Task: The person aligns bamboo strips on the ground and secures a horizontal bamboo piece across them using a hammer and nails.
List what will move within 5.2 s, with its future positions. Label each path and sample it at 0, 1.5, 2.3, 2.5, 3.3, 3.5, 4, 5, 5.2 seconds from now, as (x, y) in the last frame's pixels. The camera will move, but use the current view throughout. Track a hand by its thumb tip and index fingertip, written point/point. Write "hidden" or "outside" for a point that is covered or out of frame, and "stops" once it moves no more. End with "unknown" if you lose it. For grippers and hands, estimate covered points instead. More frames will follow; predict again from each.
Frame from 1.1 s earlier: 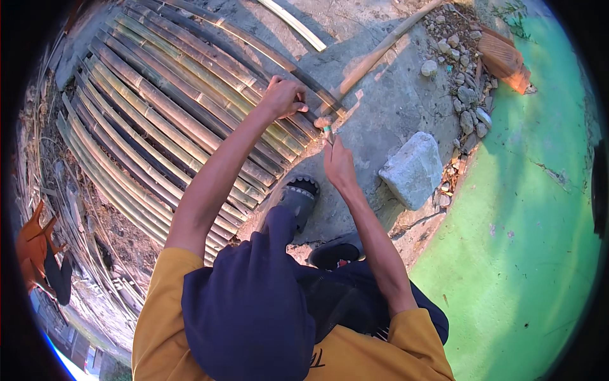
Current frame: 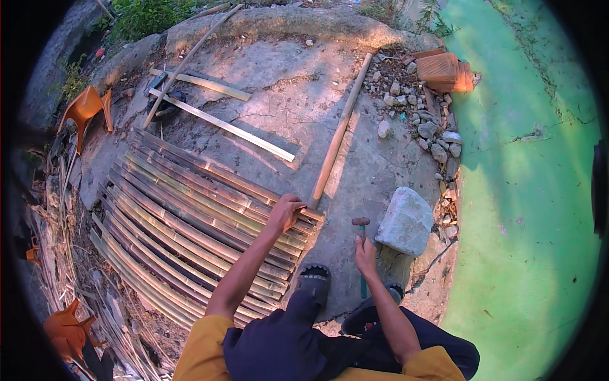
hammer with teal handle: (363, 250) (360, 237) stops
left hand: (303, 205)/(306, 201) (196, 192)/(175, 183) (201, 195)/(179, 186) (203, 199)/(182, 191) (206, 201)/(190, 197) (208, 203)/(190, 197) (204, 198)/(184, 191) (191, 191)/(172, 181) (244, 190)/(238, 176)
right hand: (358, 234)/(359, 239) (343, 169)/(341, 162) (241, 88)/(238, 86) (205, 96)/(200, 95) (177, 115)/(181, 115) (176, 115)/(179, 116) (195, 69)/(196, 66) (324, 147)/(327, 149) (342, 192)/(347, 195)

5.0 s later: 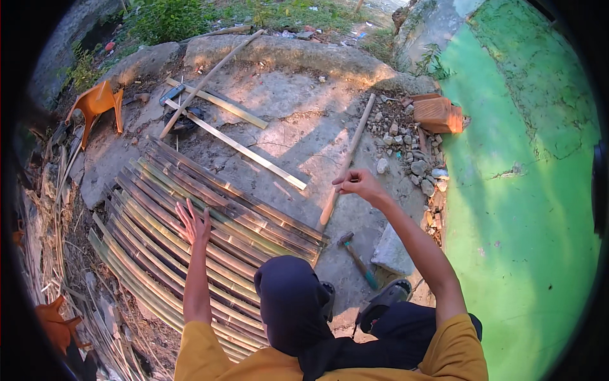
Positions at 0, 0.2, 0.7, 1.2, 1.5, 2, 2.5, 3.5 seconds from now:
small metal nail: hidden (344, 226) (332, 238) (316, 232) (316, 231) (317, 233) (318, 234) hidden
left hand: (207, 206)/(188, 194) (260, 211)/(257, 197) (313, 230)/(311, 226) (314, 232)/(312, 226) (314, 232)/(313, 226) (314, 232)/(314, 225) (317, 236)/(320, 221) (318, 236)/(319, 233)
right hand: (342, 181)/(343, 183) (349, 219)/(354, 222) (335, 235)/(333, 231) (326, 233)/(324, 228) (324, 233)/(322, 228) (322, 233)/(323, 231) (320, 234)/(320, 231) (347, 249)/(353, 239)

